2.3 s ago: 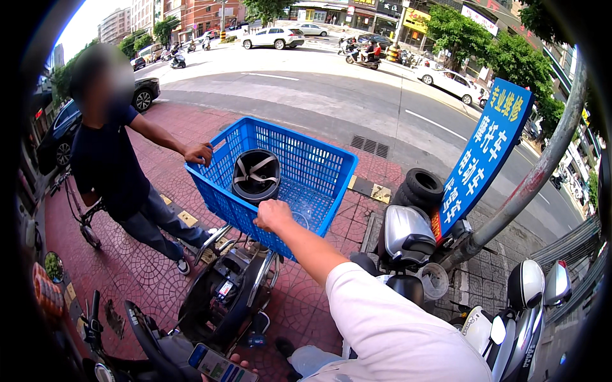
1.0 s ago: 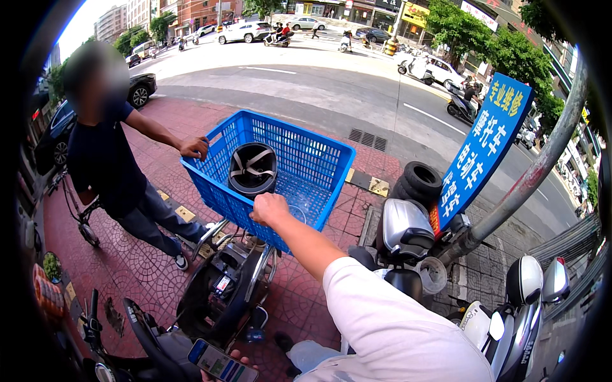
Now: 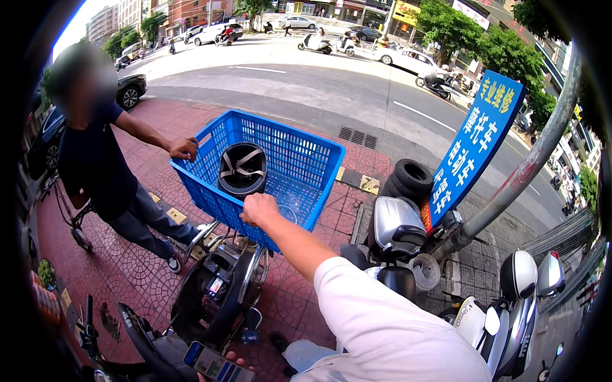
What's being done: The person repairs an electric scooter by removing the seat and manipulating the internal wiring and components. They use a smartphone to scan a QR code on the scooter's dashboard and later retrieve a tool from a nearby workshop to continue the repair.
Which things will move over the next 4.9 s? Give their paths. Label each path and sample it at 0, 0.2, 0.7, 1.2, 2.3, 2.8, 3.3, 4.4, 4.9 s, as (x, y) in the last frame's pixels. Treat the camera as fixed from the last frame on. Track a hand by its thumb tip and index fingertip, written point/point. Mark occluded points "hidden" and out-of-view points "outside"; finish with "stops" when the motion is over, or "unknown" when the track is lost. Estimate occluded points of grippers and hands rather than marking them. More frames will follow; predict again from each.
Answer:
smartphone: (217, 364) (217, 364) (217, 366) (216, 364) (205, 367) (203, 368) (196, 369) (200, 368) (207, 373)
left hand: (197, 373)/(213, 351) (197, 374)/(213, 351) (197, 374)/(213, 352) (197, 373)/(212, 351) (190, 379)/(200, 355) (188, 380)/(196, 356) outside/(190, 359) outside/(197, 359) outside/(201, 367)
right hand: (242, 217)/(252, 212) (242, 218)/(252, 213) (241, 218)/(251, 213) (241, 218)/(252, 213) (243, 215)/(254, 212) (244, 216)/(252, 210) (243, 216)/(254, 210) (244, 215)/(255, 206) (245, 212)/(260, 202)

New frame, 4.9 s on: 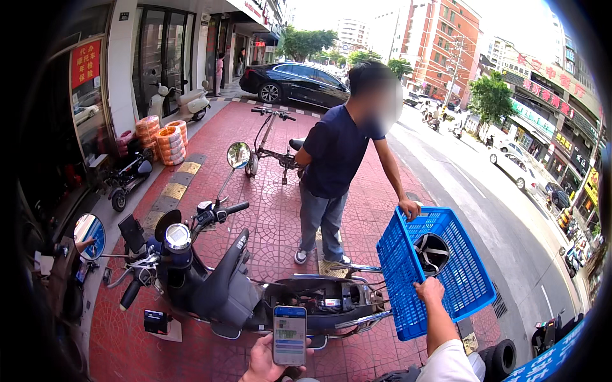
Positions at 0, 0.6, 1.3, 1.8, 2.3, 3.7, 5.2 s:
smartphone: (290, 335) (258, 341) (260, 303) (261, 298) (250, 285) (253, 274) (246, 292)
left hand: (267, 334)/(291, 329) (236, 342)/(264, 337) (240, 303)/(269, 299) (240, 296)/(271, 294) (229, 283)/(258, 281) (241, 291)/(259, 274) (242, 307)/(262, 281)
right hand: (415, 284)/(427, 287) (418, 283)/(431, 286) (418, 283)/(428, 271) (420, 280)/(429, 271) (420, 273)/(433, 265) (418, 272)/(431, 265) (414, 276)/(428, 268)

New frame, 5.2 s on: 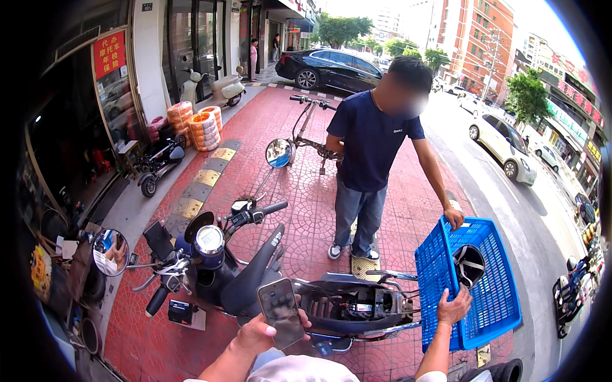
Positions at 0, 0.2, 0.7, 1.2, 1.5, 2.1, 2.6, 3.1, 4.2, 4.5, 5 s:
smartphone: (281, 312) (266, 311) hidden hidden hidden hidden hidden hidden hidden hidden hidden
left hand: (277, 329)/(298, 299) (273, 319)/(276, 311) (218, 358)/(217, 358) (238, 351)/(237, 359) (244, 351)/(241, 360) (252, 352)/(245, 362) (159, 309)/(152, 298) (159, 295)/(146, 270) (173, 290)/(150, 273) stops
right hand: (448, 291)/(463, 285) (449, 289)/(464, 283) (451, 289)/(466, 284) (451, 290)/(465, 287) (450, 291)/(466, 287) (448, 287)/(463, 283) (392, 269)/(401, 258) (281, 221)/(279, 216) stops

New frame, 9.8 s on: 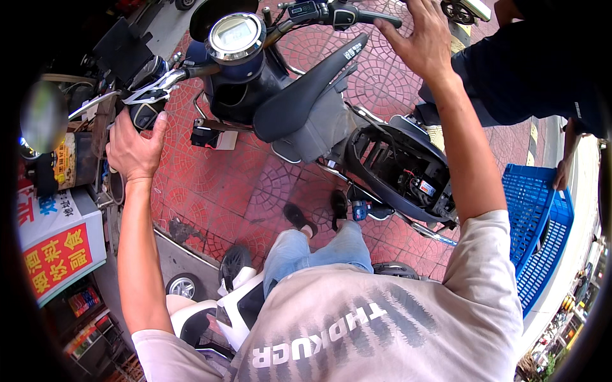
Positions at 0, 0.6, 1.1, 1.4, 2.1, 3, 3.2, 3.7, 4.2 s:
small black plastic part: hidden hidden hidden hidden hidden (495, 275) (495, 275) (480, 259) (493, 258)
left hand: (162, 114)/(128, 106) (166, 104)/(136, 94) (294, 153)/(288, 135) (408, 197)/(411, 185) (349, 185)/(345, 178) (265, 181)/(268, 183) (262, 193)/(263, 195) (277, 203)/(277, 207) (275, 203)/(277, 207)
right hand: (386, 16)/(397, 0) (357, 320)/(357, 323) (429, 246)/(439, 243) (452, 220)/(466, 220) (452, 225)/(463, 221) (497, 272)/(494, 268) (489, 266)/(484, 265) (456, 261)/(456, 257) (470, 254)/(472, 244)

